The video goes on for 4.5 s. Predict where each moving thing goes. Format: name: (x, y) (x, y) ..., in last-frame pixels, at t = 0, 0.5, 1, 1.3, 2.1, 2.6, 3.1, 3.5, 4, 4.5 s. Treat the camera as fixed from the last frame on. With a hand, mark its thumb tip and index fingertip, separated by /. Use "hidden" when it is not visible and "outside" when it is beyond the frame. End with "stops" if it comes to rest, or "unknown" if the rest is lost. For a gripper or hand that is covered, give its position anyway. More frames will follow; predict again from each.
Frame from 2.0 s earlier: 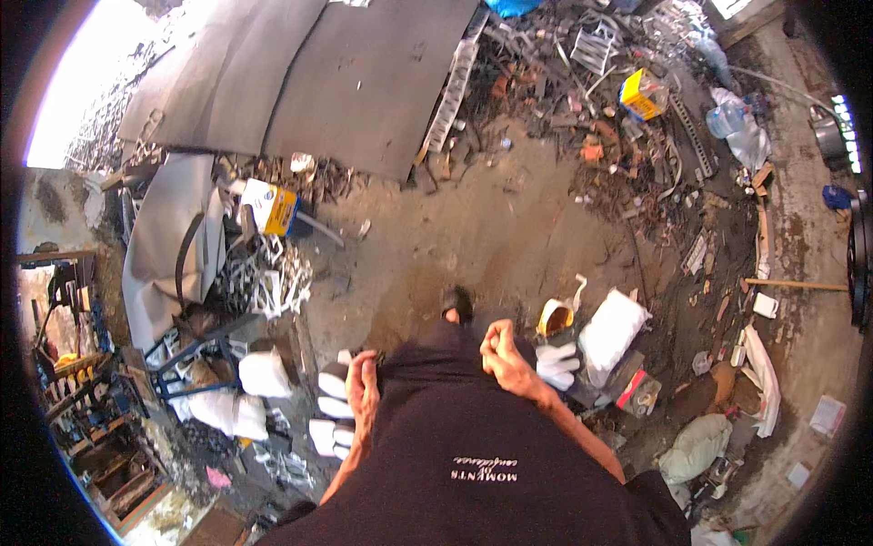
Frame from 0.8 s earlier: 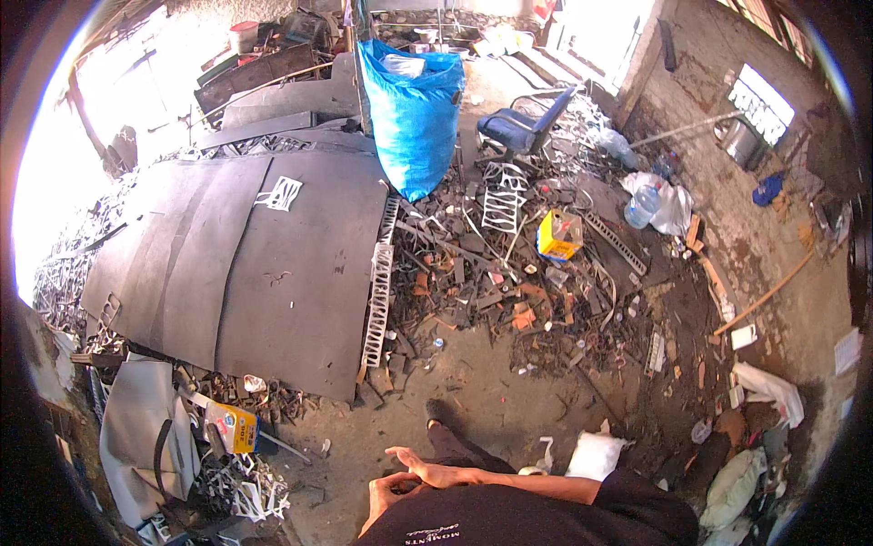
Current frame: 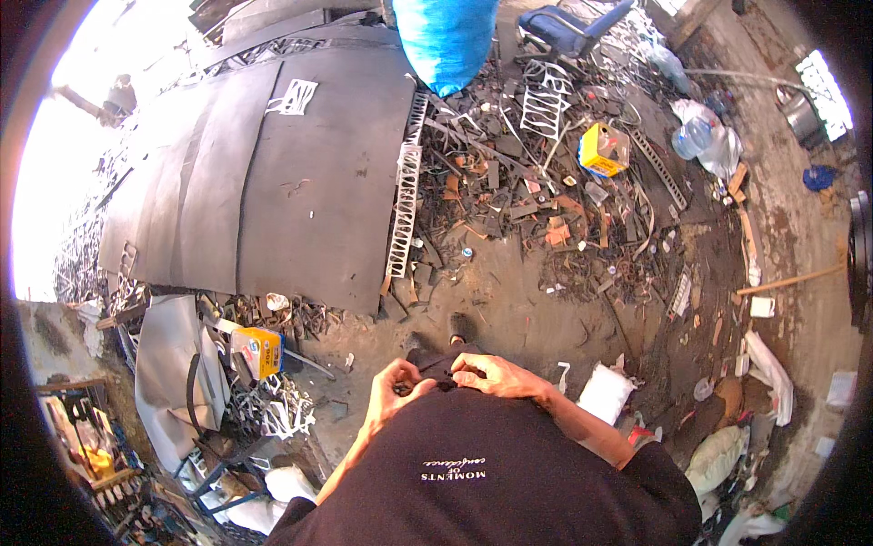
left hand: (432, 383)/(418, 380) (356, 366)/(364, 356) (443, 370)/(441, 367) (452, 367)/(449, 364) (444, 342)/(445, 342) (435, 278)/(444, 271) (488, 203)/(491, 191) (507, 158)/(508, 159) (376, 177)/(368, 181) (406, 260)/(407, 263)
right hand: (454, 376)/(456, 376) (488, 354)/(482, 351) (459, 369)/(458, 367) (467, 372)/(465, 369) (451, 347)/(452, 350) (439, 286)/(446, 291) (484, 198)/(481, 208) (552, 158)/(550, 175) (564, 170)/(564, 174) (522, 215)/(521, 220)

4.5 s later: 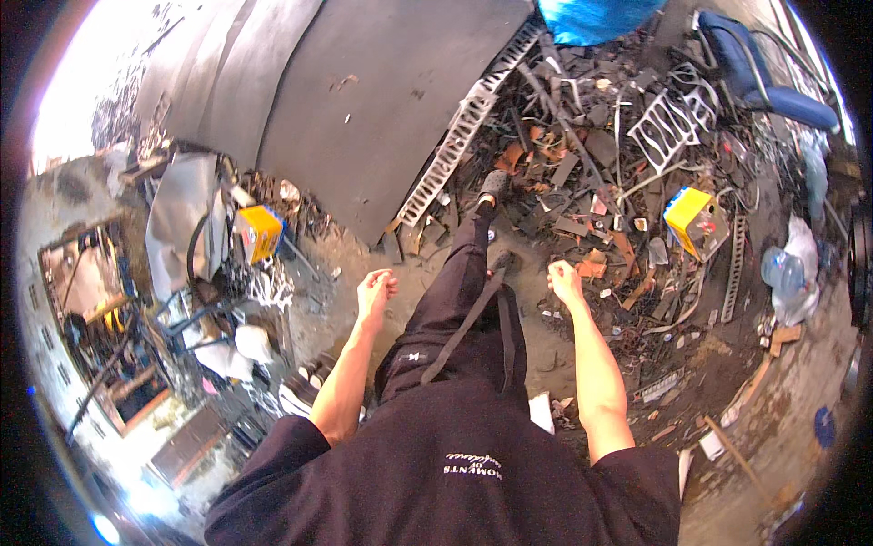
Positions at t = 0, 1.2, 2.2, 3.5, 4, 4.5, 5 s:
dark rectangular rubber piece: (393, 247) (393, 247) (393, 247) (330, 261) (259, 297) (294, 379) (306, 408)
left hand: (388, 274)/(391, 273) (332, 298)/(325, 291) (344, 320)/(341, 314) (338, 314)/(336, 312) (250, 339)/(230, 321) (296, 401)/(294, 400) (370, 468)/(371, 477)
right hand: (550, 266)/(548, 268) (441, 239)/(454, 219) (446, 222)/(449, 217) (333, 268)/(310, 258) (259, 319)/(250, 310) (294, 385)/(285, 395) (297, 419)/(295, 415)

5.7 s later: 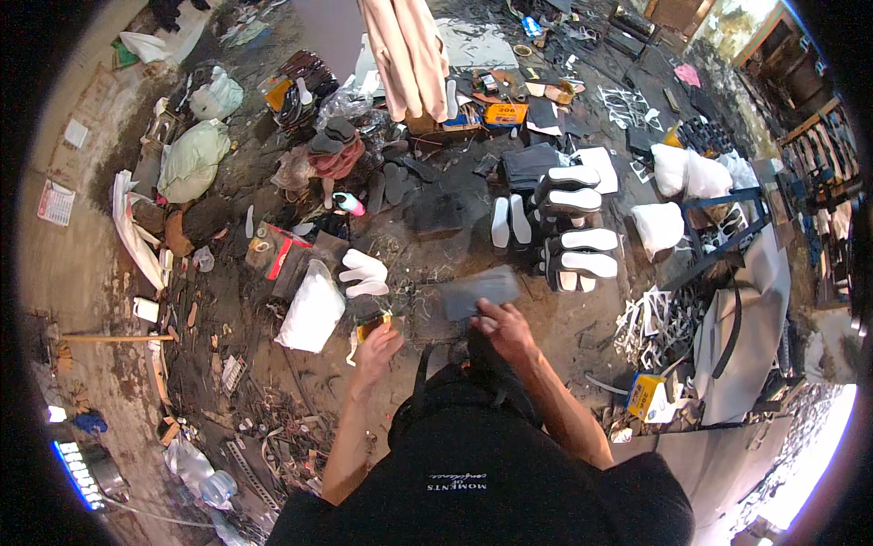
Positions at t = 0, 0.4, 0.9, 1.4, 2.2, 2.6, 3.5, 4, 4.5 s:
dark rectangular rubber piece: (477, 292) (400, 259) (389, 223) (358, 242) (365, 235) (378, 187) (367, 192) (384, 194) (412, 200)
long-bladed knife: hidden hidden hidden hidden (457, 152) (411, 143) (398, 197) (408, 194) (415, 172)
left hand: (398, 340)/(390, 326) (387, 258)/(397, 255) (384, 225)/(388, 225) (364, 242)/(360, 250) (368, 238)/(364, 242) (371, 194)/(373, 192) (360, 189)/(365, 191) (383, 188)/(387, 190) (407, 192)/(413, 197)
right hand: (485, 301)/(484, 302) (426, 232)/(415, 262) (418, 212)/(419, 211) (452, 175)/(452, 169) (461, 162)/(457, 152) (413, 156)/(413, 160) (411, 206)/(411, 206) (415, 204)/(415, 203) (417, 189)/(418, 188)

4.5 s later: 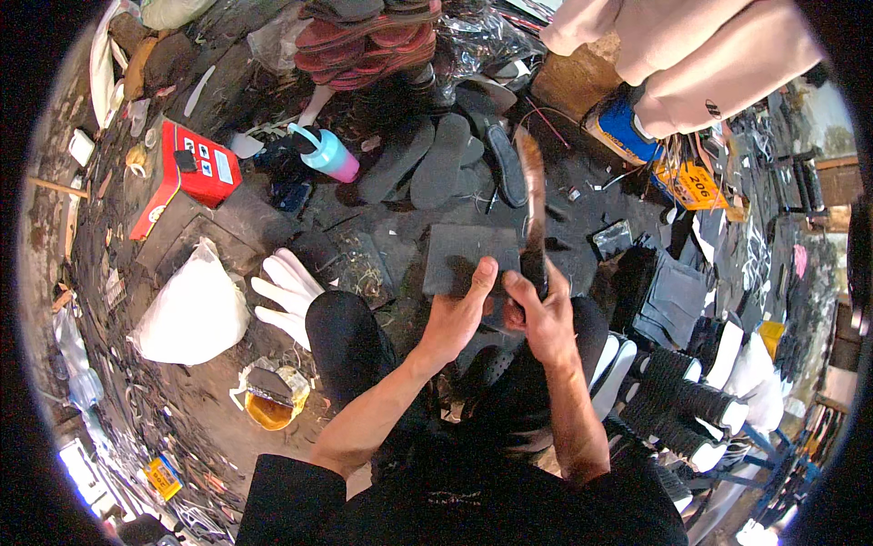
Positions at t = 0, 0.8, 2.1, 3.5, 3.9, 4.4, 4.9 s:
dark rectangular rubber piece: (472, 259) (484, 279) (467, 264) stops
long-bladed knife: (533, 212) (511, 284) (486, 264) (496, 301) (496, 269) (485, 263) (489, 277)
left hand: (478, 252)/(479, 258) (478, 280)/(473, 242) (474, 281)/(468, 238) stops
right hand: (512, 269)/(510, 255) (514, 306)/(518, 291) (498, 298)/(495, 264) (502, 343)/(508, 309) (503, 306)/(503, 271) (491, 300)/(491, 263) (493, 317)/(497, 286)

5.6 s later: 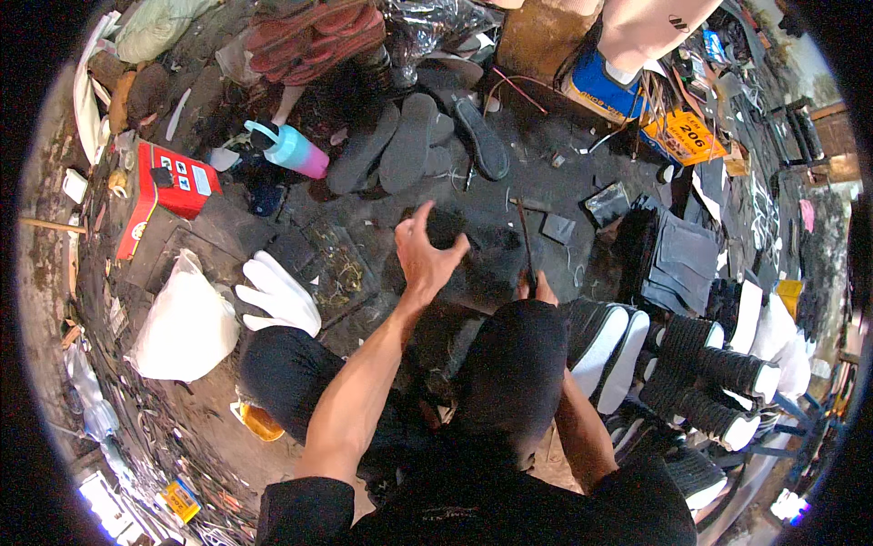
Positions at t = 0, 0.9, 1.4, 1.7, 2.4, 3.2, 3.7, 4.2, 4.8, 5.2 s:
dark rectangular rubber piece: (443, 229) (439, 183) (321, 160) (297, 180) (295, 206) (304, 224) (298, 225) (386, 217) (483, 244) (556, 275)
long-bladed knife: (527, 248) (709, 282) (472, 224) (445, 221) (432, 240) (577, 202) (597, 145) (604, 116) hidden hidden
left hand: (453, 235)/(431, 203) (442, 191)/(430, 163) (280, 159)/(283, 155) (234, 182)/(254, 182) (231, 209)/(252, 205) (277, 223)/(284, 214) (282, 222)/(285, 217) (383, 222)/(368, 196) (435, 228)/(434, 237) outside
right hand: (523, 283)/(531, 273) (720, 296)/(716, 291) (478, 314)/(485, 281) (459, 316)/(462, 289) (441, 306)/(438, 290) (576, 219)/(575, 219) (613, 157)/(622, 150) (453, 208)/(442, 180) (488, 237)/(477, 232) (518, 292)/(522, 276)

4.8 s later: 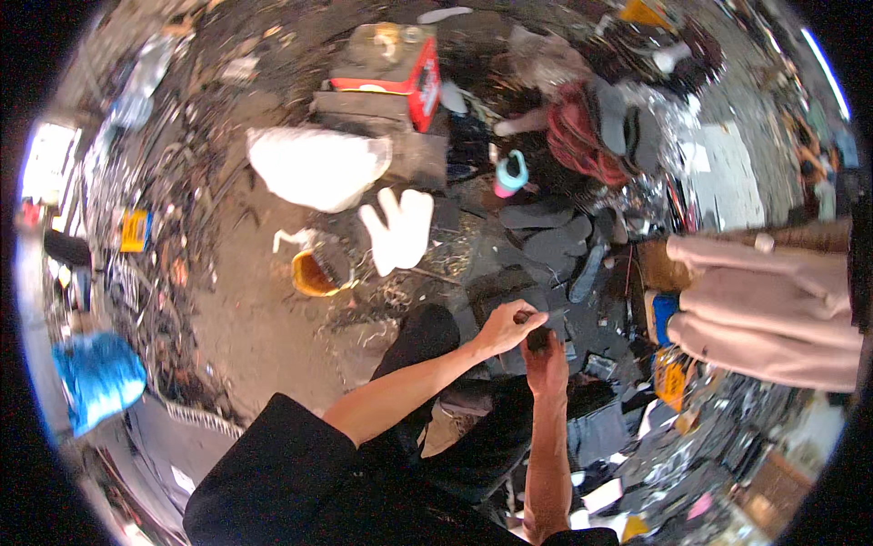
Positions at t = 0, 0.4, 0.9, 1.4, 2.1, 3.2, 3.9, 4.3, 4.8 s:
dark rectangular rubber piece: (533, 325) (544, 383) (519, 317) (412, 332) (320, 338) (379, 362) stops
bunch of white insoles: (398, 229) (398, 229) (398, 229) (398, 229) (398, 229) (388, 235) (391, 228) (377, 234) (421, 253)
left hand: (540, 317)/(531, 313) (337, 414)/(327, 402) (326, 490)/(335, 493) (479, 513)/(491, 513) (416, 460)/(410, 464) (387, 380)/(374, 378) (395, 240)/(380, 242) (387, 251)/(389, 245) (398, 206)/(387, 185)
right hand: (546, 332)/(542, 323) (555, 374)/(554, 367) (524, 332)/(523, 314) (545, 372)/(557, 347) (341, 321)/(332, 312) (408, 210)/(415, 191) (386, 231)/(386, 194) (387, 237)/(370, 203) (438, 246)/(419, 227)

